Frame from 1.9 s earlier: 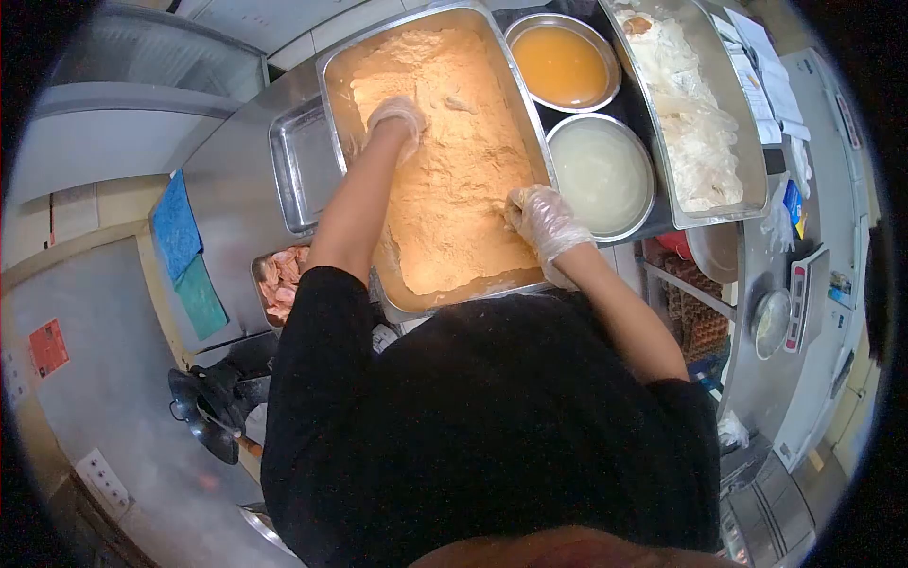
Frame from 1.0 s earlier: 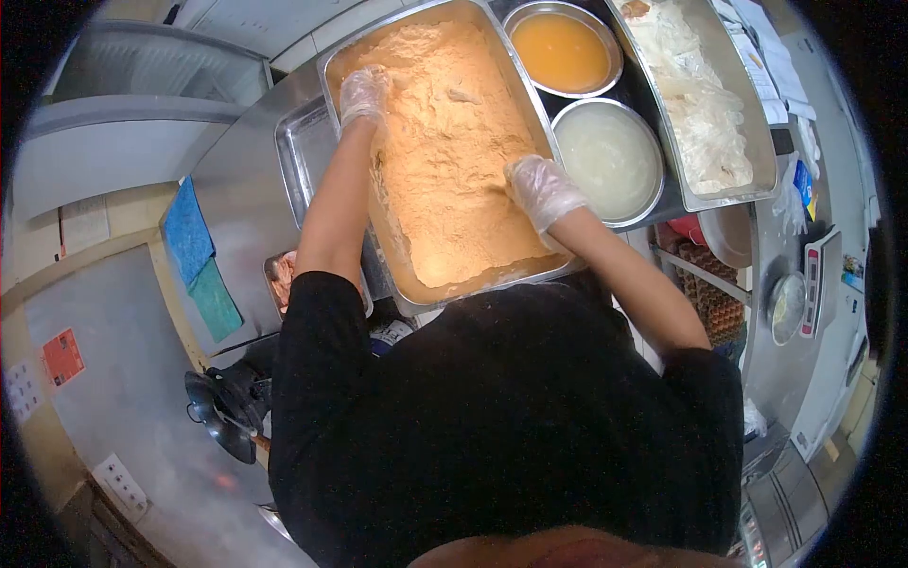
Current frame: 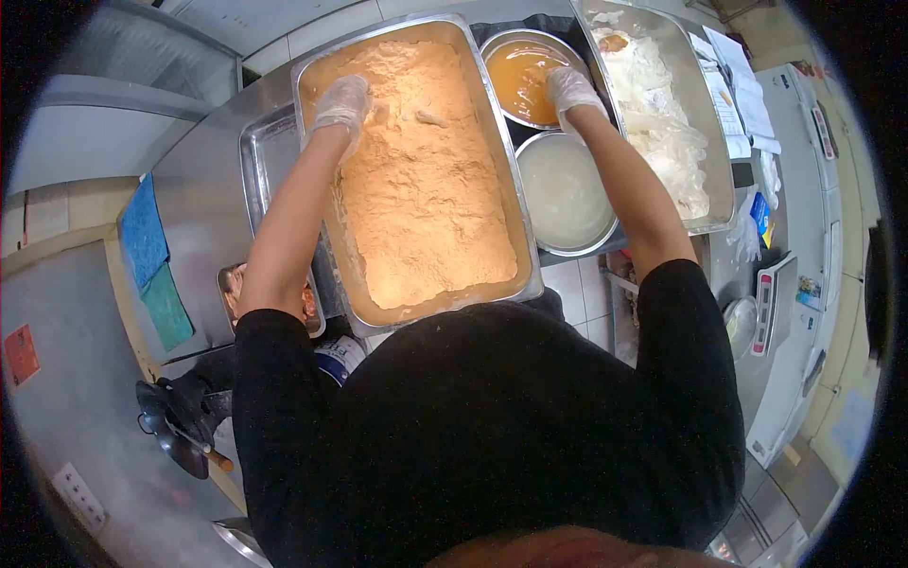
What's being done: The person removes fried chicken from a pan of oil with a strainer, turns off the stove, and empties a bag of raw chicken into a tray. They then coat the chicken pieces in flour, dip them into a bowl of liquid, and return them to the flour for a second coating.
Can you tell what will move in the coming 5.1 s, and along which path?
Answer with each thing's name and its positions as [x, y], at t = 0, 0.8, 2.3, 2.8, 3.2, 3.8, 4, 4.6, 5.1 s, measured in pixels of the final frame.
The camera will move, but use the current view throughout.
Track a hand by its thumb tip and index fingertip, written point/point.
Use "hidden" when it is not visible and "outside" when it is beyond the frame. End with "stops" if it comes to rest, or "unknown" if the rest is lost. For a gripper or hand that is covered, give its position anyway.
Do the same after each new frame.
flour-coated chicken piece: [539, 80] [558, 77] [563, 68] [567, 65] [562, 59] [581, 63] [568, 73] [446, 221] [446, 221]
flour-coated chicken piece: hidden [460, 35] [530, 64] [529, 60] [542, 52] [551, 59] [521, 58] [403, 236] [403, 236]
left hand: [364, 94]/[361, 95] [467, 28]/[456, 21] [541, 65]/[533, 58] [536, 50]/[538, 45] [550, 48]/[549, 44] [550, 60]/[546, 49] [524, 66]/[521, 55] [388, 145]/[384, 130] [404, 113]/[415, 107]
right hand: [552, 82]/[551, 83] [566, 71]/[571, 65] [582, 78]/[583, 69] [585, 58]/[589, 50] [581, 51]/[586, 50] [586, 55]/[587, 53] [579, 70]/[584, 66] [444, 136]/[442, 128] [452, 118]/[453, 117]

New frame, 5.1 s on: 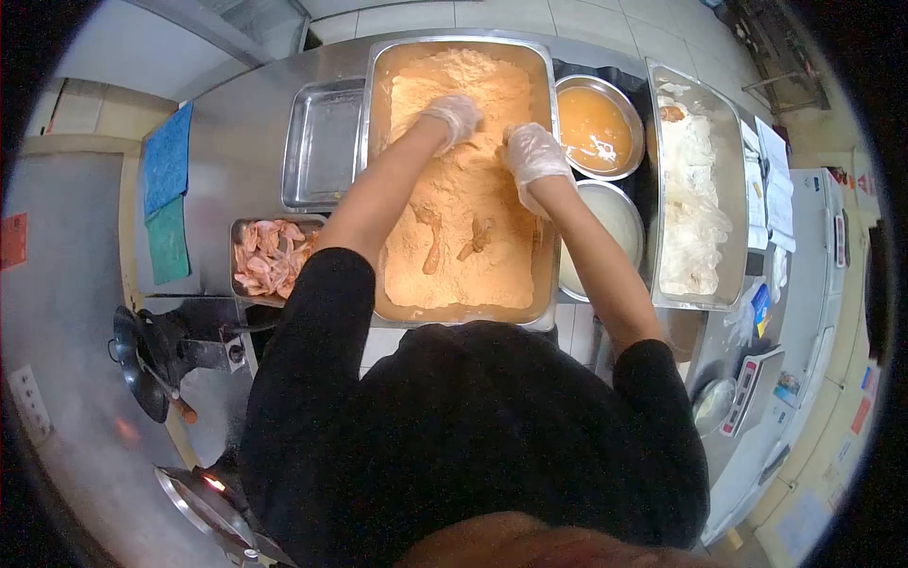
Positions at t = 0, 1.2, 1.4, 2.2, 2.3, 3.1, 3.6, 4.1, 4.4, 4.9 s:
flour-coated chicken piece: [478, 124] [439, 115] [453, 131] [591, 114] [590, 113] [612, 112] [622, 120] [518, 177] [424, 201] hidden
flour-coated chicken piece: [504, 149] [496, 164] [498, 173] [609, 137] [604, 137] [628, 128] [632, 126] [540, 177] [486, 171] hidden
left hand: [468, 124]/[479, 121] [435, 103]/[435, 99] [456, 110]/[457, 114] [583, 105]/[576, 100] [579, 104]/[575, 100] [601, 111]/[601, 104] [624, 113]/[621, 105] [518, 178]/[522, 164] [428, 201]/[428, 188] [447, 208]/[441, 211]
right hand: [516, 143]/[515, 142] [495, 181]/[504, 172] [494, 186]/[506, 174] [609, 140]/[611, 136] [609, 138]/[609, 136] [632, 136]/[635, 126] [647, 128]/[644, 123] [550, 182]/[544, 175] [495, 189]/[478, 167] [461, 221]/[466, 207]

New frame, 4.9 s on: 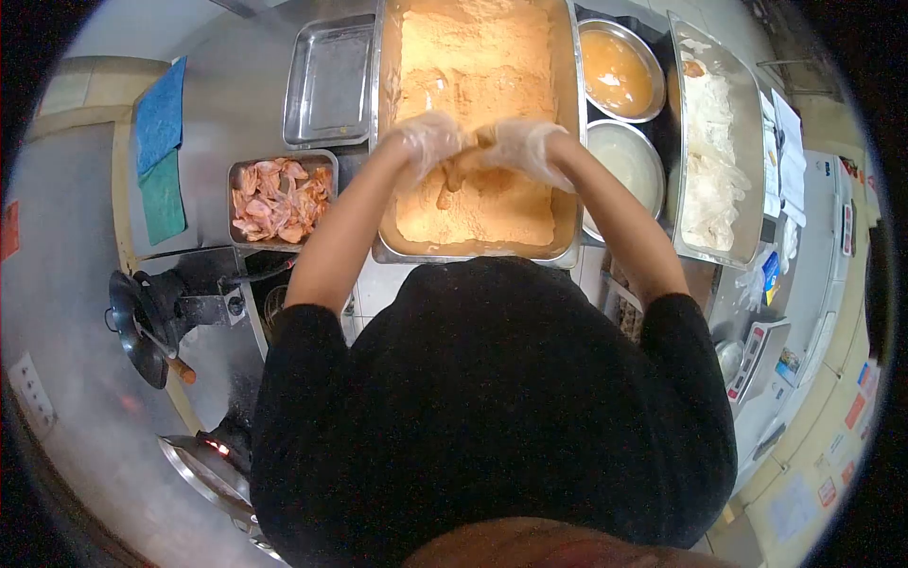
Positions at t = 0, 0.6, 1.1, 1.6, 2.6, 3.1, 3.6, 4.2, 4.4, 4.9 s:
left hand: [466, 134]/[459, 139] [471, 223]/[462, 170] [458, 182]/[444, 166] [457, 175]/[461, 153] [454, 179]/[442, 178] [469, 180]/[457, 157] [464, 167]/[463, 130] [461, 189]/[464, 168] [456, 174]/[456, 172] [473, 179]/[451, 159]
right hand: [482, 148]/[486, 136] [484, 231]/[477, 171] [496, 193]/[502, 166] [539, 160]/[537, 157] [503, 183]/[506, 177] [499, 201]/[504, 174] [512, 155]/[511, 136] [503, 199]/[505, 179] [511, 184]/[513, 180] [511, 175]/[519, 164]

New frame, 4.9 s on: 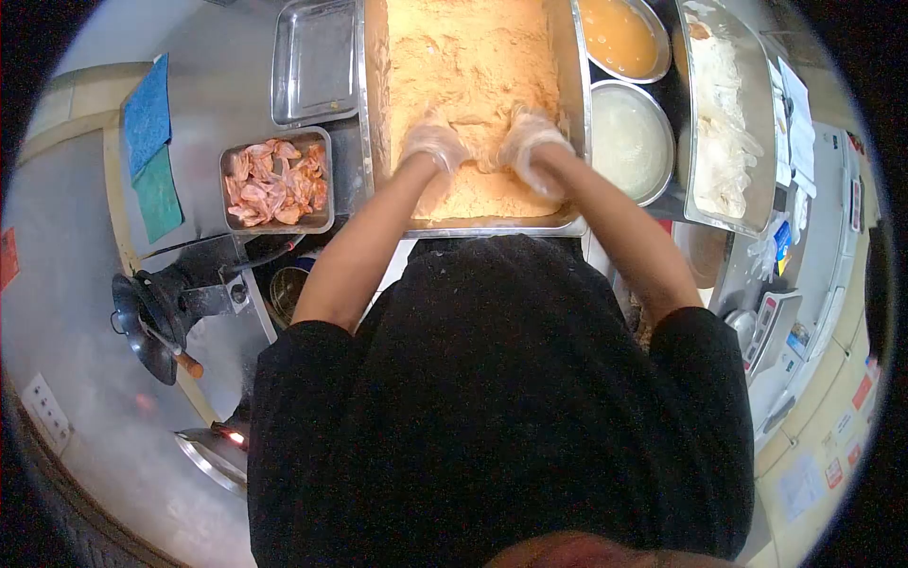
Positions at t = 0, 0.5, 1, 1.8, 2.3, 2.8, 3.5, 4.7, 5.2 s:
left hand: [472, 146]/[448, 126] [460, 154]/[434, 152] [436, 91]/[435, 93] [464, 167]/[451, 131] [462, 119]/[441, 107] [470, 133]/[461, 121] [449, 128]/[458, 99] [453, 114]/[436, 102] [444, 136]/[442, 135]
right hand: [512, 140]/[520, 128] [494, 166]/[523, 164] [505, 110]/[513, 98] [506, 165]/[501, 127] [509, 122]/[519, 119] [495, 148]/[510, 131] [495, 147]/[481, 86] [501, 125]/[520, 116] [504, 143]/[508, 139]

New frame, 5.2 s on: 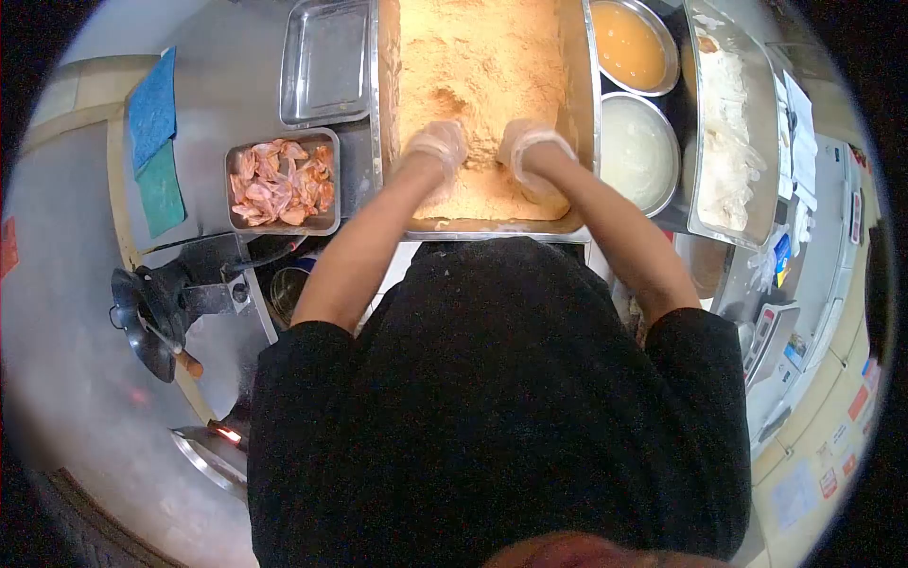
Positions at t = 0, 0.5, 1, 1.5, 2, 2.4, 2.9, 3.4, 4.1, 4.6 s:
left hand: [453, 142]/[451, 142] [485, 138]/[454, 104] [457, 117]/[454, 117] [480, 165]/[460, 148] [482, 121]/[462, 80] [466, 118]/[458, 111] [460, 125]/[442, 120] [449, 110]/[449, 101] [473, 96]/[457, 53] [472, 122]/[463, 94]
right hand: [513, 151]/[517, 148] [494, 122]/[487, 85] [516, 122]/[516, 116] [513, 173]/[530, 124] [494, 133]/[497, 78] [500, 139]/[499, 109] [510, 137]/[529, 112] [514, 134]/[526, 116] [506, 101]/[515, 53] [511, 123]/[512, 115]

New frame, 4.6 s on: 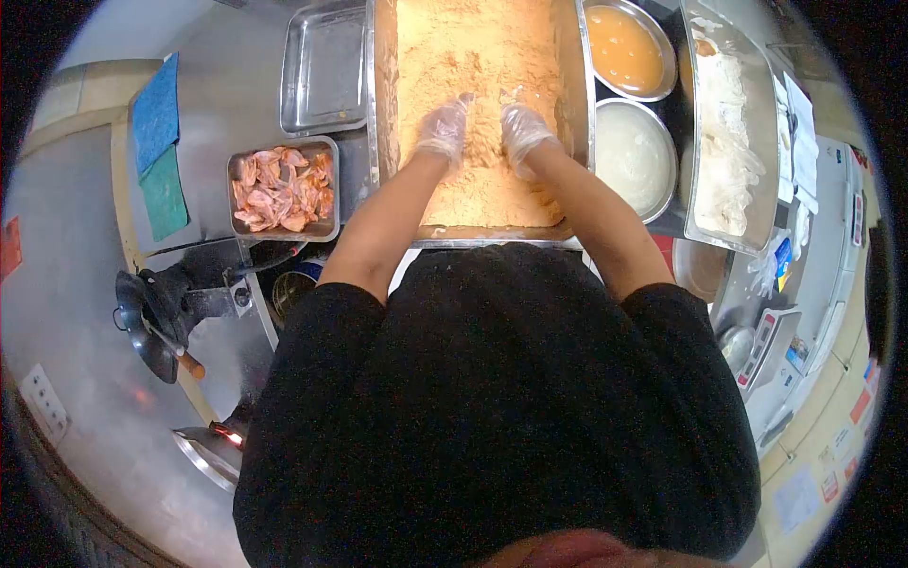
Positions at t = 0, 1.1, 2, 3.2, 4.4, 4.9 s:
left hand: [469, 129]/[460, 102] [453, 133]/[449, 124] [482, 90]/[460, 94] [480, 86]/[484, 82] outside [372, 7]/[455, 13]
right hand: [508, 130]/[509, 122] [498, 119]/[506, 107] [498, 99]/[499, 92] [533, 58]/[491, 66] [638, 22]/[591, 19] [495, 41]/[494, 41]

